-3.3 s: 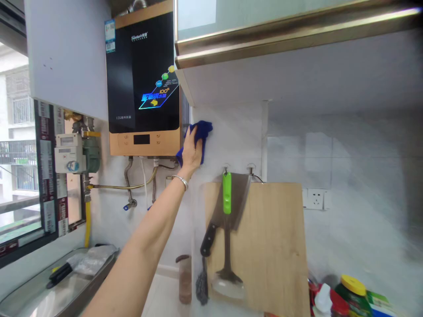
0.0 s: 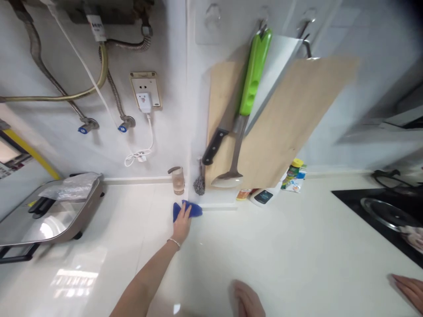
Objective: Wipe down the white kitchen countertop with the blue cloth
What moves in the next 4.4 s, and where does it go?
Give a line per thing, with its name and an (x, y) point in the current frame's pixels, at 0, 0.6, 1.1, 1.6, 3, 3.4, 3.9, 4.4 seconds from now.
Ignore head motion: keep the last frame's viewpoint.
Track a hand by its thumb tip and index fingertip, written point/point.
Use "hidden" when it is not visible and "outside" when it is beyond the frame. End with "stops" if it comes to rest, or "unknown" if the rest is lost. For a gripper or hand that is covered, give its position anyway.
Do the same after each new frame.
blue cloth: (187, 210) (214, 239) (218, 249) (206, 250) (234, 194) (215, 197) (195, 202) (202, 205)
left hand: (189, 218)/(191, 207) (223, 247)/(223, 231) (208, 246)/(209, 245) (154, 255)/(157, 252) (152, 261)/(156, 258) stops

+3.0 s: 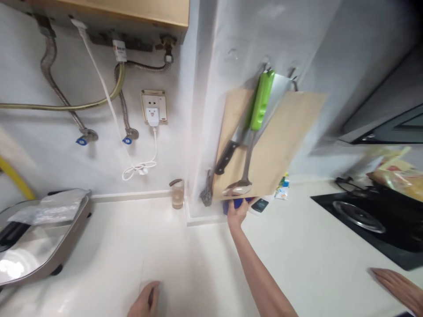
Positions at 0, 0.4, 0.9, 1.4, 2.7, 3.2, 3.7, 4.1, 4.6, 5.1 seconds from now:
blue cloth: (236, 204) (219, 208) (197, 215) (204, 218) (212, 221) (195, 222) (225, 223) (239, 208) (231, 207) (225, 216)
right hand: (233, 200)/(242, 197) (215, 206)/(224, 200) (192, 222)/(192, 214) (202, 229)/(194, 222) (208, 231)/(207, 219) (191, 234)/(189, 222) (224, 227)/(221, 218) (244, 207)/(250, 202) (231, 205)/(239, 199) (227, 214)/(235, 209)

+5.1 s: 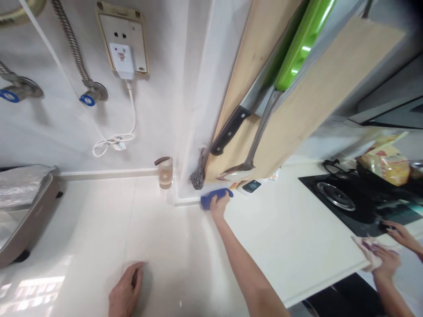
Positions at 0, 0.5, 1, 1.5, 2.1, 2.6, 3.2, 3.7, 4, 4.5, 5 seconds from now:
blue cloth: (215, 197) (196, 199) (183, 202) (189, 205) (209, 214) (253, 214) (238, 197) (231, 206) (211, 222) (233, 266) (302, 262)
right hand: (217, 196)/(226, 191) (195, 197)/(203, 191) (180, 203)/(182, 193) (189, 210)/(187, 200) (212, 216)/(210, 205) (253, 215)/(255, 207) (233, 207)/(235, 197) (226, 218)/(226, 207) (210, 242)/(207, 223) (235, 292)/(228, 267) (296, 273)/(300, 261)

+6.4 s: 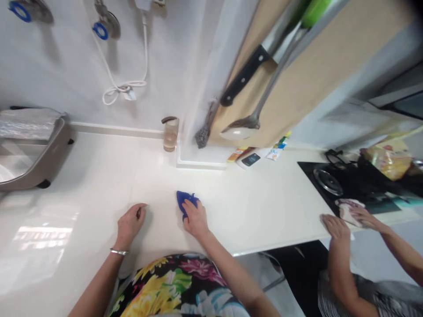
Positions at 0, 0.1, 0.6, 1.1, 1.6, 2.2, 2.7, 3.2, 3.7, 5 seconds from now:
blue cloth: (186, 203) (194, 209) (265, 231) (225, 231) (198, 220) (262, 215) (244, 178) (184, 193) (235, 224) (179, 200)
right hand: (188, 221)/(182, 204) (196, 228)/(191, 211) (259, 242)/(260, 230) (218, 247)/(221, 231) (195, 238)/(194, 221) (255, 221)/(260, 213) (235, 186)/(242, 178) (180, 211)/(179, 195) (233, 235)/(233, 221) (183, 211)/(182, 193)

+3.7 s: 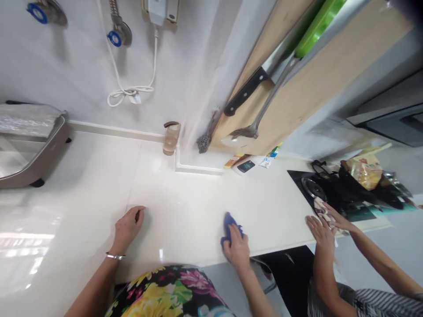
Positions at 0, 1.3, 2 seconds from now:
blue cloth: (231, 228) (177, 203) (192, 215)
left hand: (141, 213)/(143, 209) (139, 214)/(142, 211) (178, 226)/(182, 220)
right hand: (229, 240)/(229, 226) (181, 215)/(180, 196) (198, 223)/(200, 223)

